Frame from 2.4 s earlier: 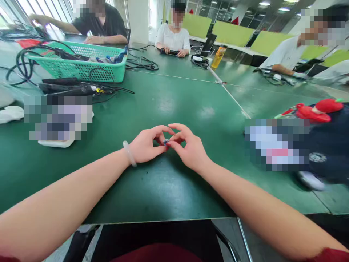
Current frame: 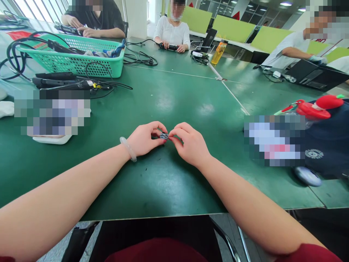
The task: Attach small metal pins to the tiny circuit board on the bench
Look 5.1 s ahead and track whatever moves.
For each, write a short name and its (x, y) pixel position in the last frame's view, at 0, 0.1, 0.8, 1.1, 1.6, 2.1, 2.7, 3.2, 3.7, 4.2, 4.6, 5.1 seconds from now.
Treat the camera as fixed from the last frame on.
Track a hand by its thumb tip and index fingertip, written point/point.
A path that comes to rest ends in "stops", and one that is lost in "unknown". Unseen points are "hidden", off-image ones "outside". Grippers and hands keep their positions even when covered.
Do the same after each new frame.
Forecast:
left hand: (166, 140)/(165, 134) (164, 138)/(163, 132) (163, 138)/(162, 132) (164, 138)/(162, 133) (165, 140)/(162, 135) (165, 141)/(162, 136) (168, 145)/(166, 138) (169, 146)/(166, 139) (170, 147)/(167, 140) (162, 137)/(159, 131) (167, 140)/(163, 133) (168, 137)/(164, 131)
right hand: (171, 136)/(169, 138) (170, 139)/(169, 141) (177, 147)/(178, 147) (178, 141)/(177, 145) (181, 137)/(179, 137) (181, 138)/(181, 141) (171, 140)/(169, 143) (170, 140)/(169, 143) (168, 142)/(170, 140) (164, 146)/(161, 142) (169, 138)/(167, 137) (172, 134)/(167, 131)

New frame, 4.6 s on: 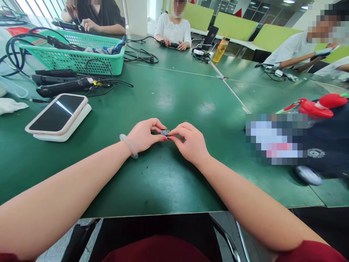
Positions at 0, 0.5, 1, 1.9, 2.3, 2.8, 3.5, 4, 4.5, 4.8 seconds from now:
tiny circuit board: (165, 132) (165, 129) (166, 133) (167, 135) (167, 138) (165, 139) (167, 133) (154, 124) (104, 111) hidden
small silver metal pin: (176, 143) (176, 143) (173, 145) (173, 142) (173, 136) hidden hidden hidden hidden hidden
left hand: (168, 138)/(164, 131) (169, 135)/(165, 129) (169, 139)/(166, 132) (169, 140)/(166, 134) (169, 144)/(166, 137) (169, 146)/(166, 138) (170, 137)/(170, 131) (157, 128)/(159, 124) (120, 113)/(109, 115) (122, 113)/(108, 114)
right hand: (170, 135)/(168, 135) (173, 132)/(168, 129) (177, 143)/(179, 146) (177, 141)/(177, 144) (178, 134)/(176, 137) (170, 138)/(169, 141) (169, 138)/(170, 136) (169, 138)/(169, 137) (180, 133)/(178, 137) (179, 135)/(177, 138)

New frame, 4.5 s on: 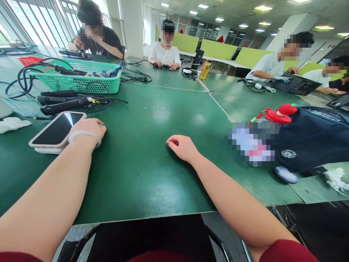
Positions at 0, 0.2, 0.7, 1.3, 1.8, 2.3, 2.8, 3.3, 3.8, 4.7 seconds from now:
tiny circuit board: (101, 125) hidden hidden hidden (135, 133) (154, 142) (151, 139) (156, 143) (153, 139) (157, 142)
left hand: (116, 126)/(106, 129) (118, 126)/(106, 128) (112, 124)/(109, 122) (112, 119)/(111, 119) (138, 133)/(138, 136) (158, 140)/(155, 145) (154, 139)/(153, 143) (158, 143)/(159, 146) (156, 139)/(158, 139) (160, 142)/(157, 141)
right hand: (169, 142)/(167, 145) (168, 143)/(166, 147) (167, 146)/(166, 148) (167, 146)/(165, 147) (167, 146)/(165, 147) (165, 148)/(165, 147) (157, 151)/(155, 149) (167, 139)/(165, 141) (162, 138)/(161, 141) (160, 139)/(161, 142)

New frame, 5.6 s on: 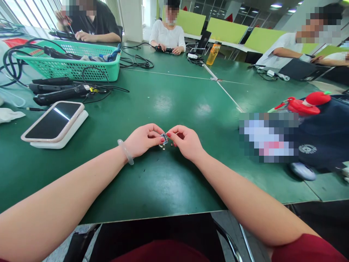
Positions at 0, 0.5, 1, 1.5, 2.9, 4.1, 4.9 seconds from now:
tiny circuit board: (164, 138) (165, 139) (164, 141) (163, 142) (161, 137) (161, 139) (157, 135)
left hand: (167, 139)/(163, 136) (167, 140)/(167, 133) (166, 142)/(168, 128) (166, 143)/(169, 128) (164, 138)/(166, 134) (163, 143)/(162, 136) (159, 139)/(157, 133)
right hand: (167, 133)/(168, 137) (166, 134)/(168, 138) (165, 136)/(169, 140) (164, 139)/(166, 141) (174, 142)/(174, 145) (167, 142)/(166, 143) (161, 146)/(162, 147)

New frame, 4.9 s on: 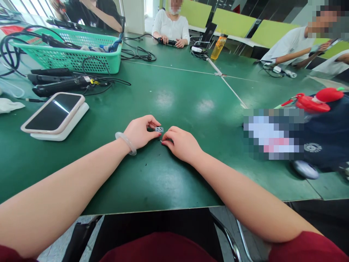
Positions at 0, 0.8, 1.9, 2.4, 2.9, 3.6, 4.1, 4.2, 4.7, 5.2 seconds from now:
left hand: (161, 134)/(158, 128) (162, 135)/(160, 129) (160, 134)/(157, 129) (161, 133)/(158, 128) (166, 135)/(161, 129) (168, 137)/(162, 129) (167, 130)/(161, 124) (167, 129)/(161, 124) (167, 131)/(162, 124) (168, 133)/(163, 126)
right hand: (163, 141)/(164, 142) (167, 136)/(166, 139) (163, 141)/(160, 138) (165, 136)/(163, 137) (170, 135)/(166, 131) (169, 132)/(166, 132) (170, 134)/(170, 134) (168, 139)/(172, 138) (172, 137)/(174, 140) (172, 141)/(170, 142)

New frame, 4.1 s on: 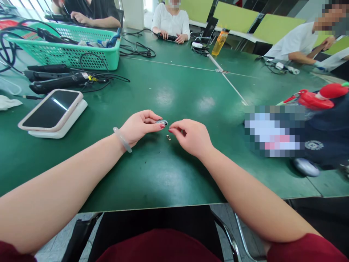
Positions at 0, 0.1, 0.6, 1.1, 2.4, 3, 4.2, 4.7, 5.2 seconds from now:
tiny circuit board: (162, 122) (162, 122) (163, 123) (162, 125) (164, 131) (164, 130) hidden hidden hidden
left hand: (167, 127)/(161, 121) (166, 126)/(161, 121) (167, 128)/(162, 121) (167, 130)/(163, 123) (167, 138)/(163, 130) (168, 132)/(169, 127) (108, 113)/(102, 112) (113, 105)/(102, 106) (136, 115)/(132, 116)
right hand: (170, 131)/(170, 131) (167, 137)/(172, 135) (172, 134)/(173, 138) (172, 139)/(170, 139) (170, 131)/(167, 128) (165, 134)/(169, 134) (180, 125)/(178, 129) (180, 126)/(178, 119) (178, 128)/(177, 118)

